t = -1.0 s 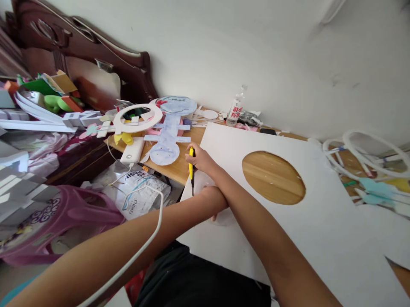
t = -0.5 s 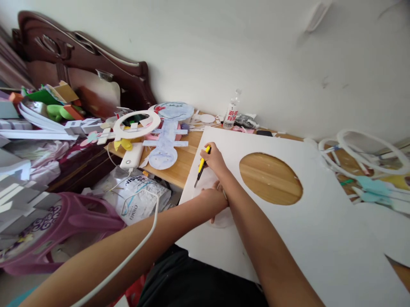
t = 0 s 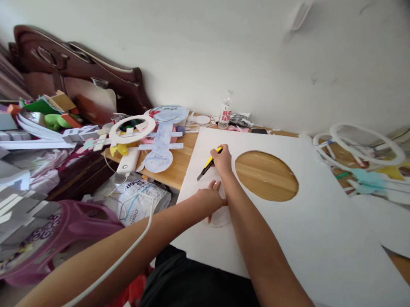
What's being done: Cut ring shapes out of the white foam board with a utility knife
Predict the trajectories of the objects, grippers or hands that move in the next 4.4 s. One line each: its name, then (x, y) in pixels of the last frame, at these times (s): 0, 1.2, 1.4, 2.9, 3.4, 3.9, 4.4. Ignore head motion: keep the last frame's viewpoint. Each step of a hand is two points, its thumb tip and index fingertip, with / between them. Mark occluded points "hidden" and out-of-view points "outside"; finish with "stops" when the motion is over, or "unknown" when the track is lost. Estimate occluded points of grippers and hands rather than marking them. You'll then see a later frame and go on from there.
yellow utility knife: (211, 161) (231, 159) (219, 164) (224, 166) (219, 165) (221, 166) (225, 166)
left hand: (206, 230)/(231, 202) (205, 224)/(239, 201) (226, 211)/(238, 203) (232, 204)/(239, 203) stops
right hand: (213, 151)/(217, 148) (239, 156)/(234, 155) (228, 160)/(222, 159) (231, 162)/(227, 163) (228, 161)/(221, 161) (230, 163)/(224, 163) (235, 163)/(229, 163)

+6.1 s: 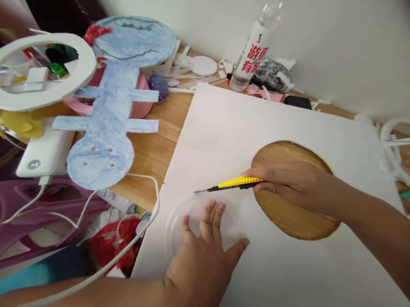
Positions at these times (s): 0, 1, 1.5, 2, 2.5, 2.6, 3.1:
yellow utility knife: (233, 183) (241, 185) (246, 186) (252, 189) (261, 194) (264, 196) (269, 212)
left hand: (237, 252)/(246, 240) (234, 253)/(247, 240) (233, 254)/(247, 239) (227, 258)/(246, 239) (214, 253)/(247, 237) (208, 249)/(243, 229) (199, 243)/(223, 216)
right hand: (261, 186)/(243, 177) (272, 190)/(252, 180) (278, 191)/(257, 183) (281, 197)/(262, 192) unknown

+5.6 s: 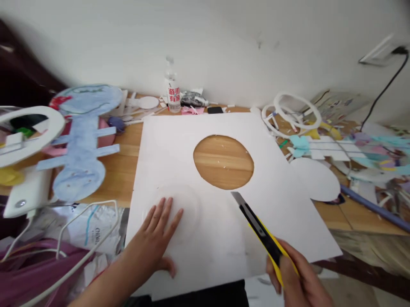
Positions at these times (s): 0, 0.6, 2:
yellow utility knife: (263, 234) (258, 210) (223, 172)
clear round plastic lid: (174, 218) (167, 223) (177, 214)
left hand: (171, 270)/(181, 211) (160, 236)/(150, 208) (198, 221)/(193, 194)
right hand: (280, 262)/(272, 239) (273, 228)/(264, 213) (230, 169)/(229, 172)

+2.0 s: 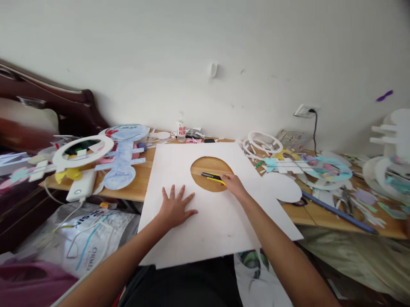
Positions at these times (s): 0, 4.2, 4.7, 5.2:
yellow utility knife: (215, 178) (211, 170) stops
right hand: (219, 175)/(220, 179) (203, 143)/(207, 132) (205, 145)/(208, 135) (211, 143)/(212, 140)

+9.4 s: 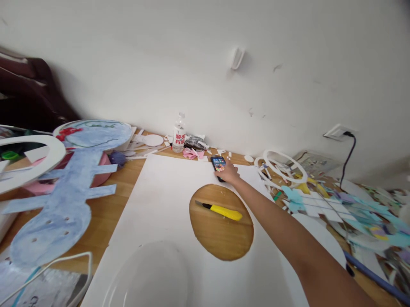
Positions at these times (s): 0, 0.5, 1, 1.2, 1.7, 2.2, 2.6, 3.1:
clear round plastic lid: (150, 280) (150, 280) (150, 280) (148, 291) (152, 290) (151, 290) (152, 282) (149, 294)
black smartphone: (220, 168) (227, 164) (234, 159) stops

